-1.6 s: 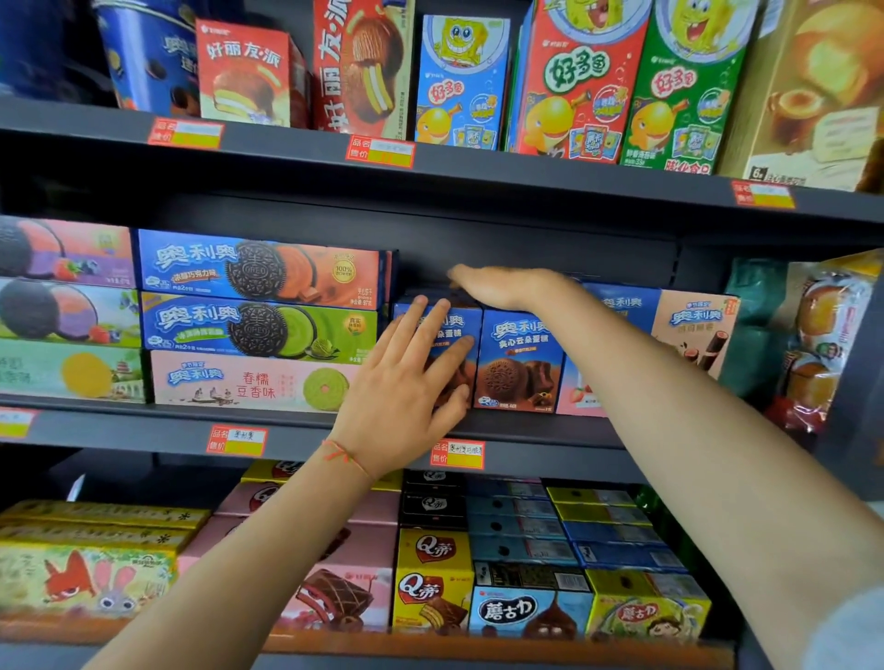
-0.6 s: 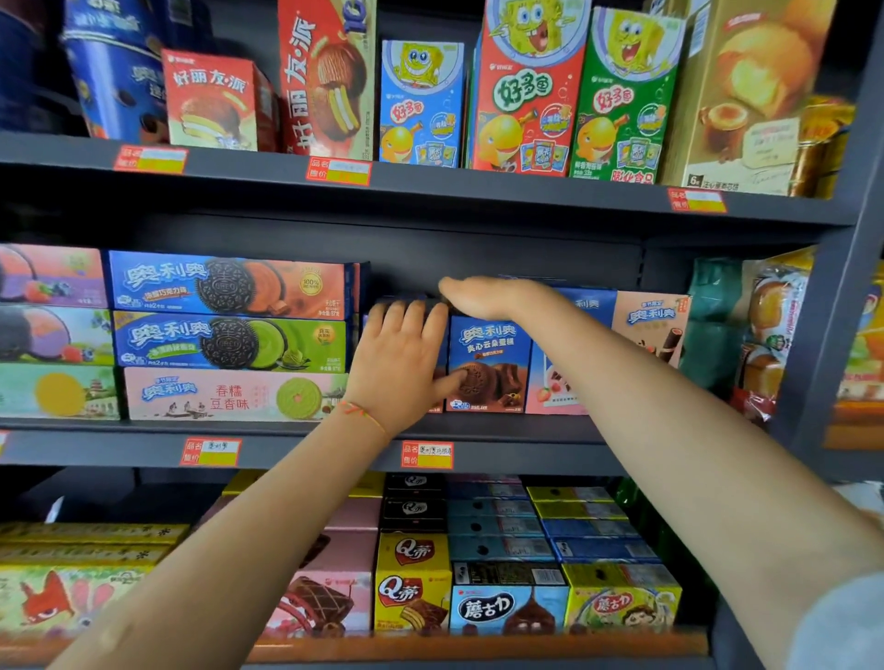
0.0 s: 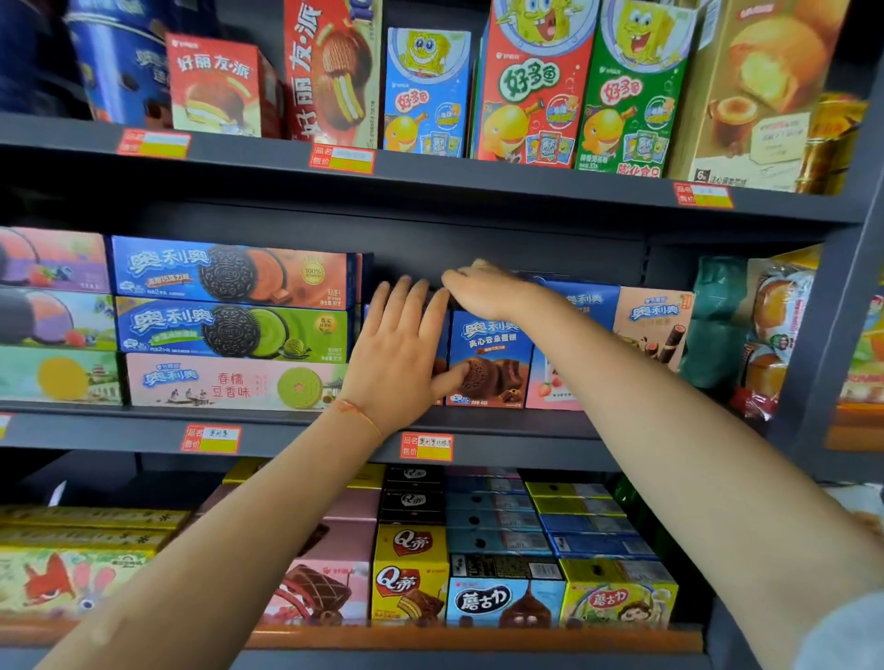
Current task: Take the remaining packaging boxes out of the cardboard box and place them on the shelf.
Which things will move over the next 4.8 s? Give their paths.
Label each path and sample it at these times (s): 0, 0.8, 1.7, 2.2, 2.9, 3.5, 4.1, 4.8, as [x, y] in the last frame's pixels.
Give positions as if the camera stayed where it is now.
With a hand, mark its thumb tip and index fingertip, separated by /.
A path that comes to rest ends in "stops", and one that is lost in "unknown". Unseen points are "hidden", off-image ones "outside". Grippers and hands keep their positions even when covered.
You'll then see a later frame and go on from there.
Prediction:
long pale pink Oreo box: [235, 384] [241, 384] [248, 378] [243, 377] [253, 379] stops
long blue and green Oreo box: [232, 332] [241, 328] [250, 326] [243, 327] [255, 326] stops
long blue and brown Oreo box: [231, 273] [239, 273] [248, 273] [242, 272] [253, 271] stops
left hand: [465, 360]/[432, 297] [171, 389]/[158, 403] [192, 396]/[186, 399] [192, 417]/[165, 360] [192, 381]/[161, 347] [157, 383]/[158, 343] [156, 383]/[145, 338] [193, 413]/[192, 395]
right hand: [446, 271]/[455, 302] [266, 413]/[280, 409] [266, 399]/[287, 397] [337, 379]/[349, 362] [358, 356]/[363, 357] [361, 358]/[360, 354] [360, 370]/[359, 364] [354, 378]/[351, 382]

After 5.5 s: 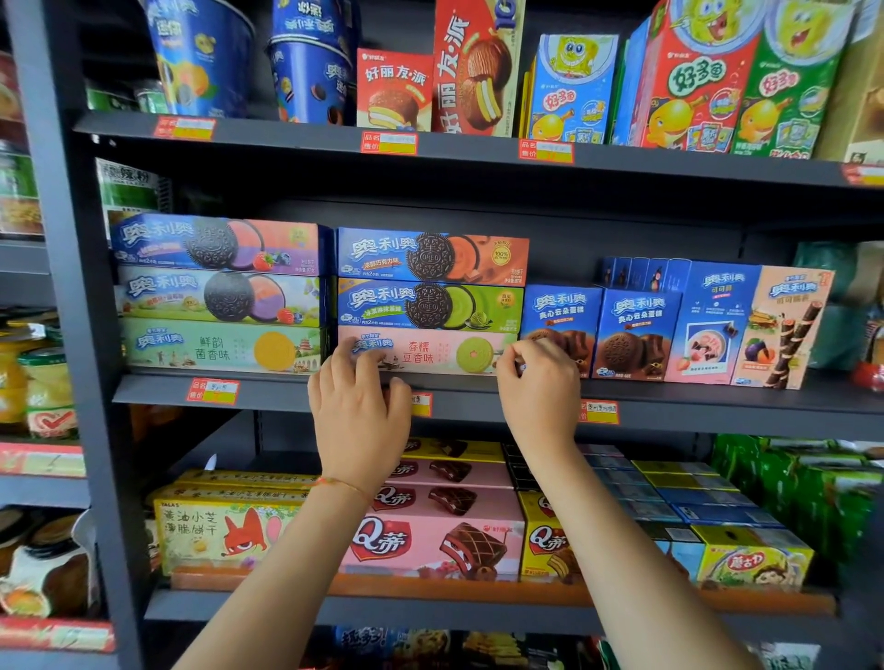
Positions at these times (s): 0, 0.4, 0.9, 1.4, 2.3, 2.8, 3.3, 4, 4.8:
left hand: [391, 379]/[378, 365] [401, 358]/[377, 320] [407, 325]/[376, 277] [412, 310]/[381, 272] [409, 335]/[382, 293] [410, 351]/[382, 310] [398, 367]/[380, 342] [399, 367]/[374, 338] [221, 374]/[198, 353]
right hand: [514, 351]/[512, 365] [509, 327]/[518, 303] [489, 320]/[510, 265] [487, 320]/[509, 266] [498, 333]/[519, 286] [506, 348]/[521, 318] [516, 359]/[521, 345] [516, 359]/[524, 340] [313, 385]/[312, 358]

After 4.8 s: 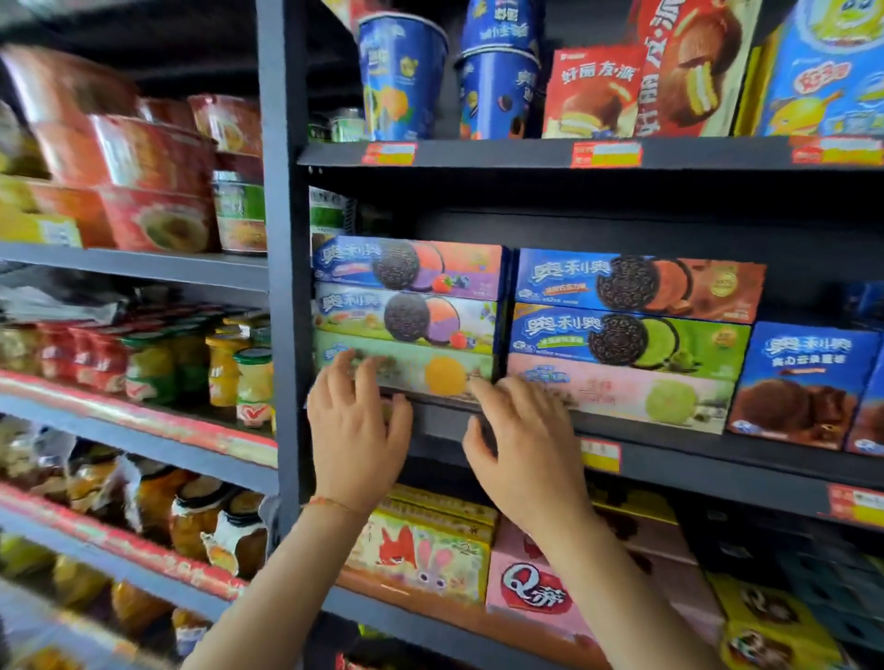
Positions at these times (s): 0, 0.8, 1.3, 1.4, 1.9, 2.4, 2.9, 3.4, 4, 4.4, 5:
left hand: [393, 394]/[372, 369] [388, 394]/[383, 364] [388, 389]/[378, 351] [391, 386]/[380, 350] [391, 353]/[349, 300] [392, 352]/[353, 305] [400, 344]/[360, 299] [399, 339]/[361, 302] stops
right hand: [482, 417]/[480, 387] [476, 404]/[485, 378] [474, 399]/[487, 376] [475, 399]/[486, 376] [437, 304]/[453, 234] [439, 316]/[453, 231] [450, 277]/[458, 230] [493, 338]/[502, 330] [472, 364]/[498, 332] [481, 362]/[497, 335] [470, 363]/[493, 335]

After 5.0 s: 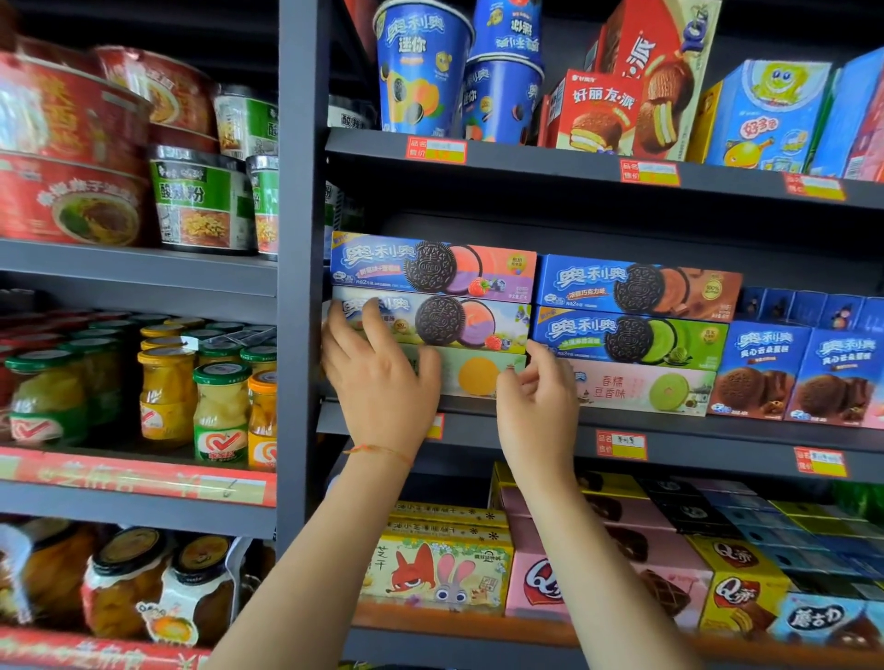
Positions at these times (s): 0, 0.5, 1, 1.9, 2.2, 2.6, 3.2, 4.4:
left hand: [417, 348]/[374, 313] [410, 353]/[375, 317] [419, 375]/[385, 339] [420, 379]/[387, 344] [423, 339]/[376, 294] [421, 317]/[370, 279] [477, 300]/[460, 243] [547, 309]/[529, 254]
right hand: [507, 368]/[519, 339] [515, 373]/[524, 354] [520, 374]/[529, 375] [524, 374]/[531, 380] [512, 318]/[532, 283] [475, 298]/[487, 239] [571, 301]/[590, 243] [685, 376]/[737, 336]

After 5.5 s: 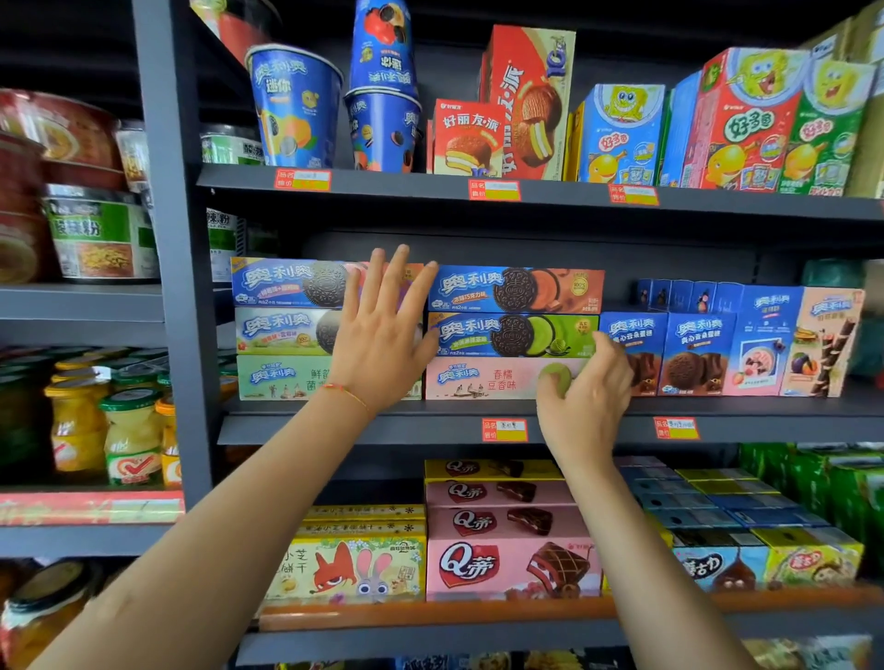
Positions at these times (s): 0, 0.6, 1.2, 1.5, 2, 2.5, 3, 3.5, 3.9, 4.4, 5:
left hand: [437, 325]/[424, 269] [319, 609]/[319, 618] outside outside outside outside unknown
right hand: [559, 371]/[590, 335] outside outside outside outside outside unknown

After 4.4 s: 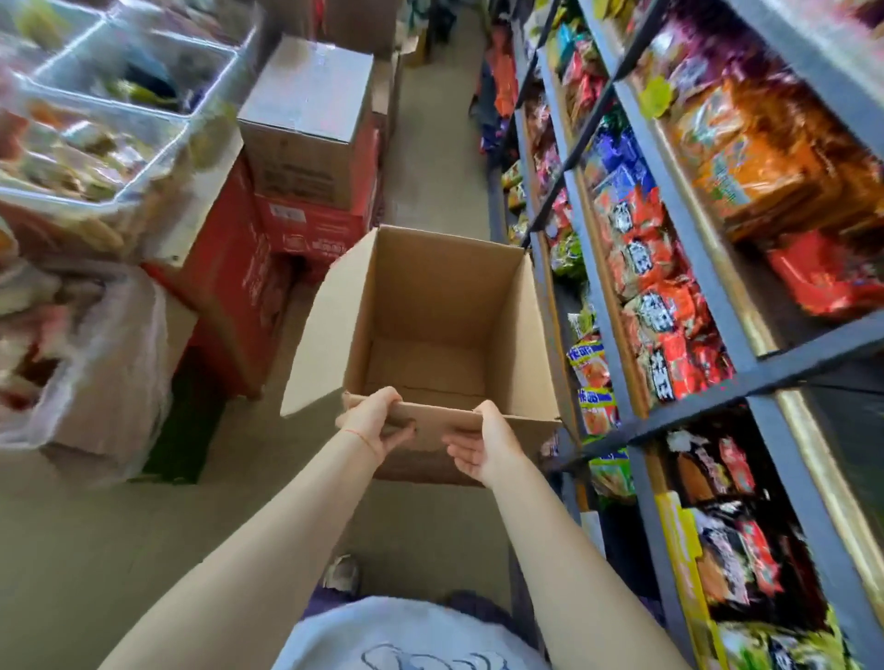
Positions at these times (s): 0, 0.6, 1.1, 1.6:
open brown cardboard box: [435, 348] [483, 180] [468, 81] [467, 30]
left hand: [406, 399]/[387, 401] [459, 203]/[445, 213] [452, 103]/[446, 110] [452, 47]/[453, 54]
right hand: [476, 413]/[456, 427] [509, 206]/[498, 221] [493, 99]/[485, 112] [491, 43]/[485, 50]

